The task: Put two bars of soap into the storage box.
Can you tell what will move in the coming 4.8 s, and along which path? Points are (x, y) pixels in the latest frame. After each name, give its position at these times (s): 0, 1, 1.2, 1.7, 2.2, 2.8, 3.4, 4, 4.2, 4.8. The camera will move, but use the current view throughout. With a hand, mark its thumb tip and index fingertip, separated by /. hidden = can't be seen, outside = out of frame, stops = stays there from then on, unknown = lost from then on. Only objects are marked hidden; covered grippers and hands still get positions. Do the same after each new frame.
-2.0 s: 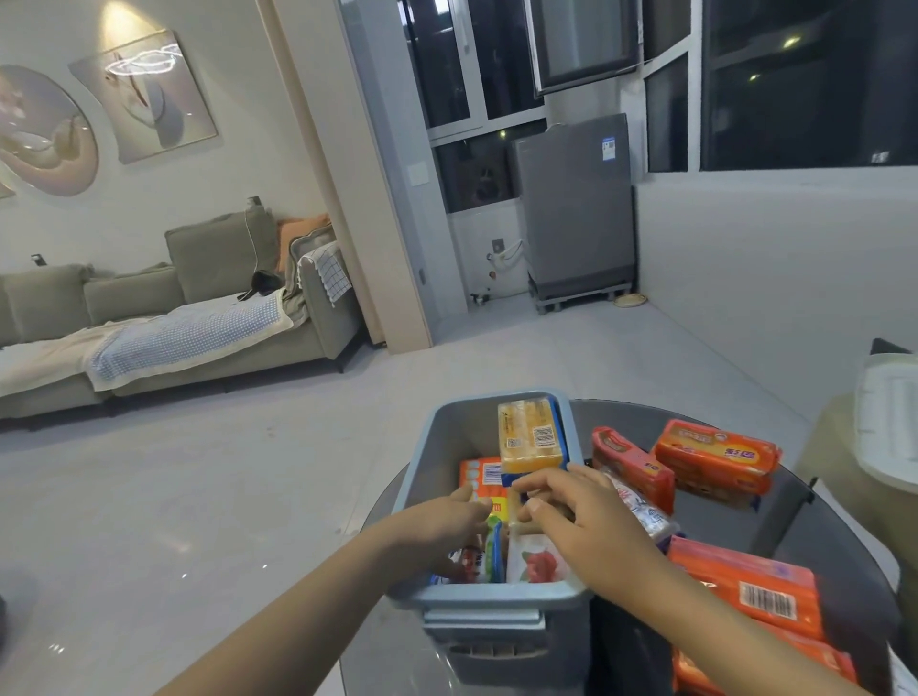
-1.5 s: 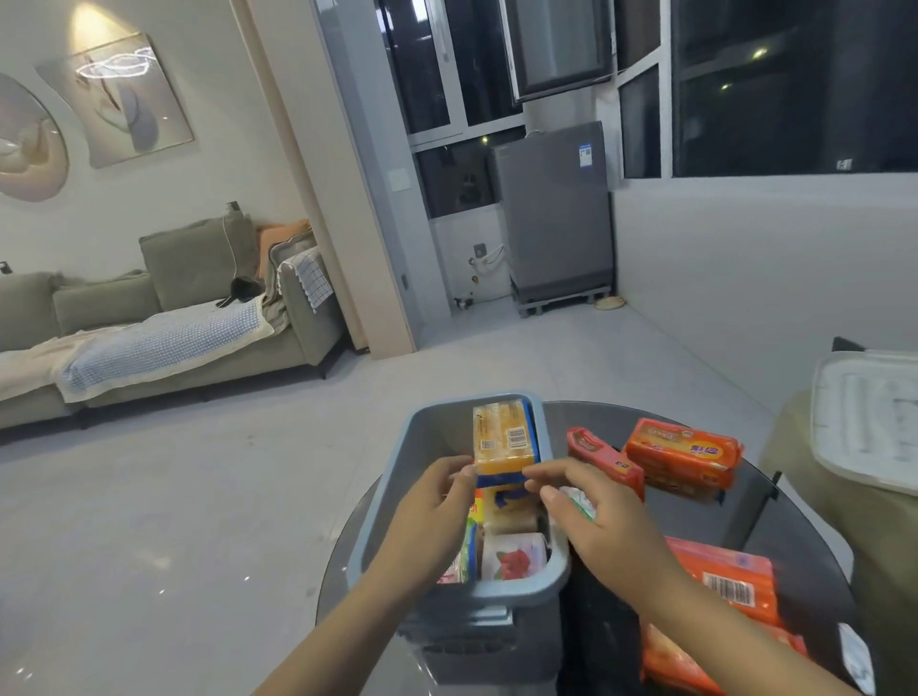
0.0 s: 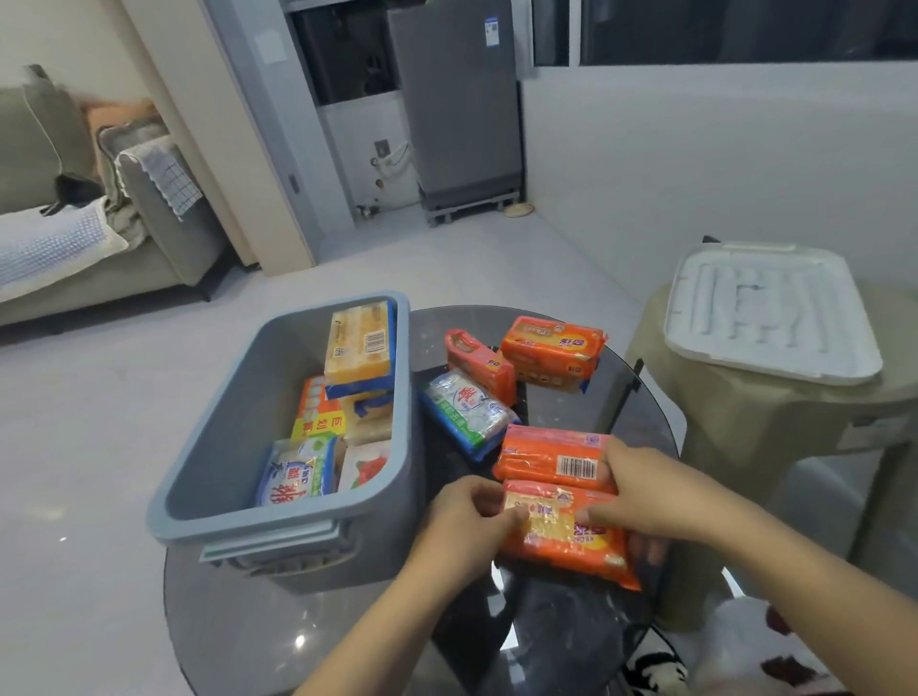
orange wrapped soap bar: (565, 528) (551, 433) (553, 440) (566, 458) (559, 412) (311, 347) (293, 352) (296, 358) (298, 371) (314, 383)
orange wrapped soap bar: (555, 458) (555, 458) (562, 479) (575, 526) (561, 514) (278, 440) (276, 406) (284, 419) (286, 423) (310, 429)
left hand: (524, 505)/(510, 490) (526, 450)/(501, 425) (530, 467)/(485, 460) (547, 469)/(558, 466) (541, 428)/(523, 395) (277, 354)/(275, 344) (255, 352)/(282, 354) (264, 353)/(281, 336) (273, 364)/(294, 351) (293, 388)/(302, 376)
right hand: (574, 515)/(582, 453) (554, 414)/(574, 403) (555, 423)/(588, 428) (561, 446)/(571, 461) (562, 400)/(555, 404) (314, 332)/(326, 333) (290, 348)/(314, 342) (279, 363)/(309, 349) (300, 360)/(308, 358) (350, 369)/(343, 357)

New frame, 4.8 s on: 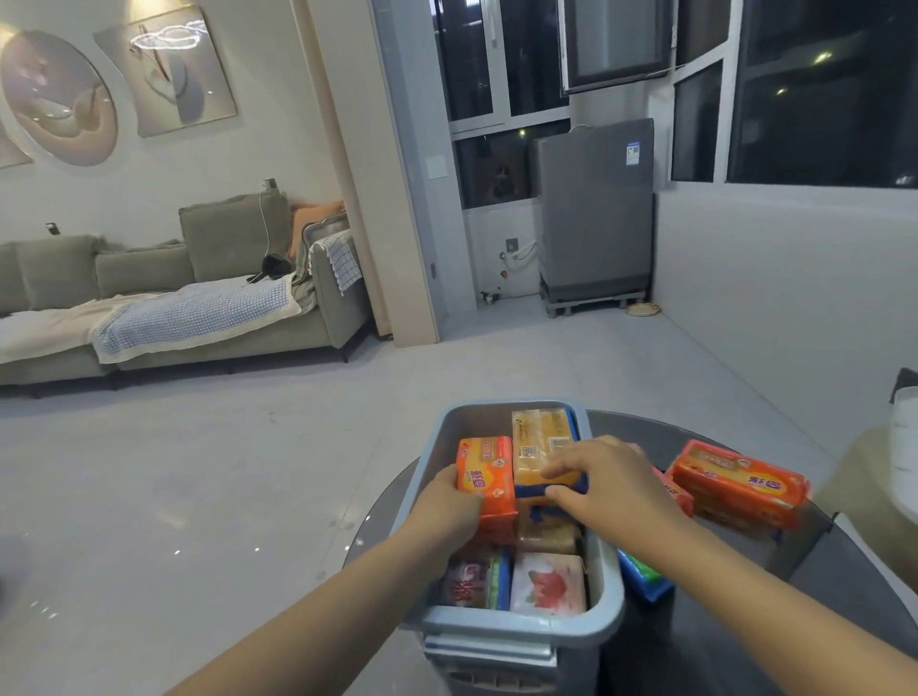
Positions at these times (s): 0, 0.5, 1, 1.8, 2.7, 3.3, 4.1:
orange wrapped soap bar: (486, 476) (484, 456) (489, 441) (485, 463) stops
orange wrapped soap bar: (493, 528) (498, 513) (493, 512) (485, 511) stops
orange wrapped soap bar: (674, 492) (674, 492) (674, 492) (674, 492) (672, 500) (753, 472) (744, 477)
orange wrapped soap bar: (739, 481) (739, 481) (739, 481) (739, 481) (739, 481) (739, 481) (777, 529)
left hand: (478, 482)/(481, 470) (493, 470)/(468, 439) (529, 452)/(517, 432) (677, 514)/(669, 487) (649, 507)/(637, 484) (759, 470)/(718, 472) (740, 464)/(709, 458)
right hand: (543, 478)/(533, 463) (559, 487)/(538, 475) (598, 504)/(584, 468) (716, 497)/(710, 487) (691, 495)/(686, 488) (818, 448)/(806, 446) (770, 475)/(783, 479)

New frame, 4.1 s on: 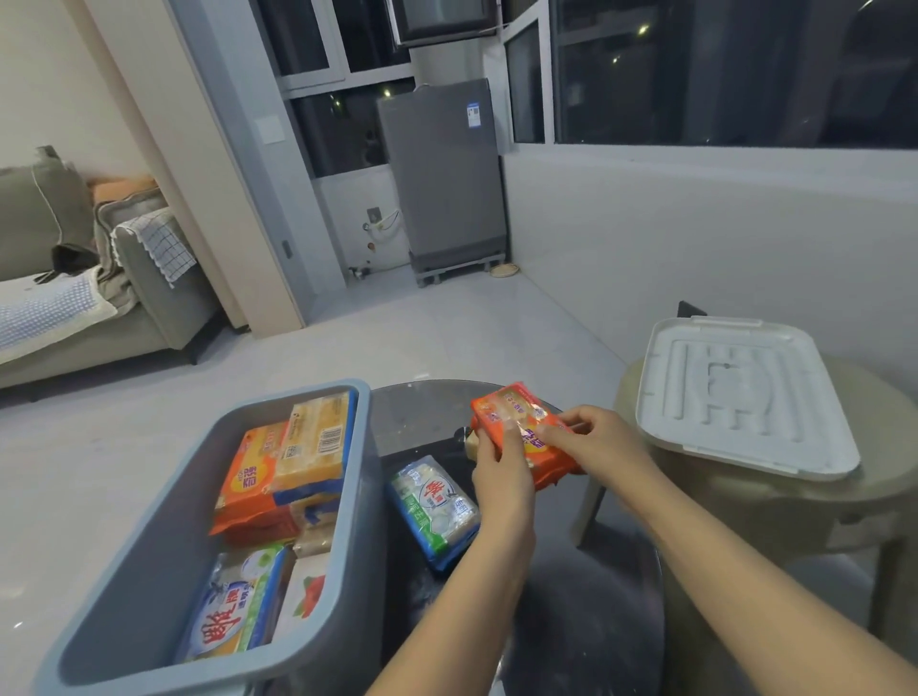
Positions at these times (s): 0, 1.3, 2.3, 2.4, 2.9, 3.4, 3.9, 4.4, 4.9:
orange wrapped soap bar: (522, 428) (232, 555) (278, 572) (275, 574) stops
orange wrapped soap bar: (545, 471) (232, 630) hidden hidden hidden hidden hidden hidden hidden
white, green and blue soap bar: (435, 508) (435, 508) (435, 508) (435, 508) (435, 508) (434, 501) (445, 471) (511, 433) (509, 447)
yellow soap bar with blue ends: (475, 445) (475, 445) (475, 445) (475, 445) (475, 445) (475, 445) (475, 445) (475, 445) (529, 491)
left hand: (511, 417)/(496, 414) (245, 498)/(284, 518) (305, 534)/(294, 574) (300, 528)/(289, 578) (371, 458)/(384, 422) (429, 508)/(409, 482) (437, 482)/(414, 449) (518, 453)/(475, 437) (502, 463)/(501, 436)
right hand: (533, 424)/(547, 425) (255, 511)/(269, 526) (305, 537)/(311, 541) (305, 532)/(308, 537) (424, 459)/(417, 457) (476, 484)/(468, 481) (458, 471)/(449, 466) (534, 410)/(523, 411) (518, 435)/(514, 443)

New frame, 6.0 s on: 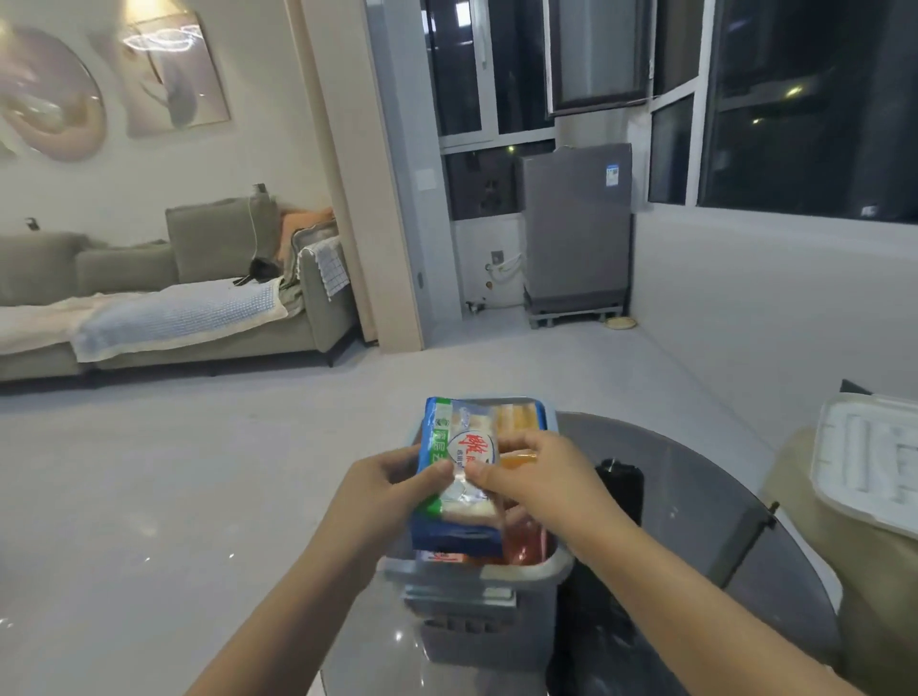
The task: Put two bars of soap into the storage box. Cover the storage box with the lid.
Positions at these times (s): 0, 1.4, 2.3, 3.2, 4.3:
blue plastic storage box: (483, 560) (483, 560) (593, 501) (568, 504) (573, 514)
white box lid: (871, 462) (871, 462) (871, 462) (871, 462) outside
white, green and blue soap bar: (459, 466) (439, 516) (628, 469) stops
left hand: (453, 468)/(461, 456) (422, 476)/(400, 455) (570, 469)/(561, 494) (556, 478)/(551, 487) (833, 504)/(842, 513)
right hand: (463, 464)/(479, 440) (460, 522)/(465, 512) (689, 476)/(720, 459) (674, 438)/(671, 417) (901, 519)/(900, 525)

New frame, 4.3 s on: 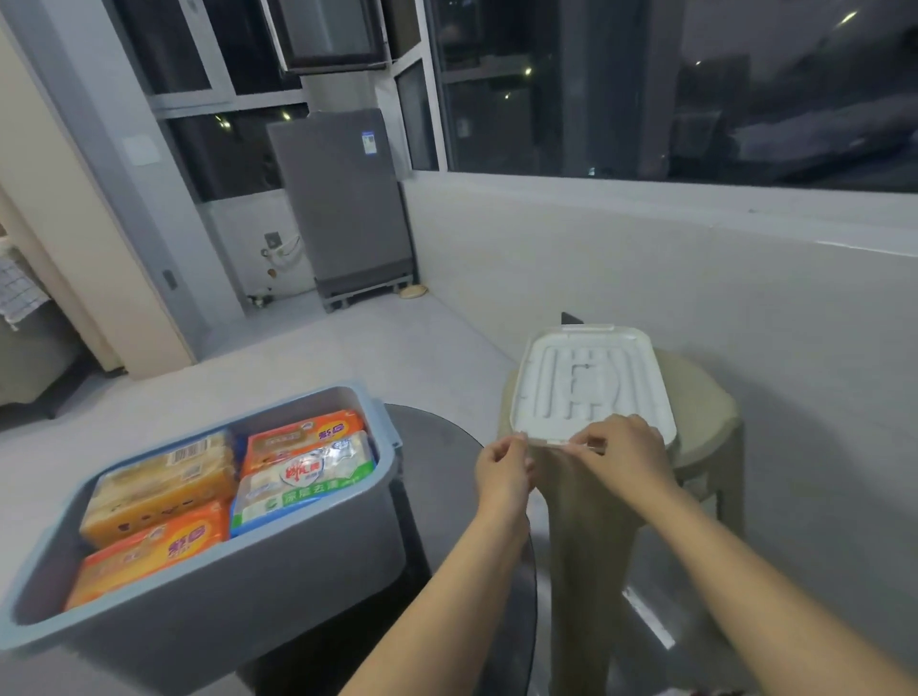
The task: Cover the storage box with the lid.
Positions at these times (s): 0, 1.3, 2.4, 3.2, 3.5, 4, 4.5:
white box lid: (591, 385) (146, 317) (195, 470) (227, 485) (232, 485) (226, 486) (224, 488)
left hand: (521, 440)/(529, 446) (165, 336)/(152, 327) (27, 524)/(23, 534) (58, 548)/(57, 547) (67, 537)/(83, 527) (67, 536)/(67, 539) (56, 535)/(72, 549)
right hand: (565, 437)/(568, 440) (265, 365)/(247, 358) (360, 388)/(348, 403) (378, 410)/(389, 410) (370, 413)/(374, 427) (371, 414)/(384, 428) (370, 421)/(373, 427)

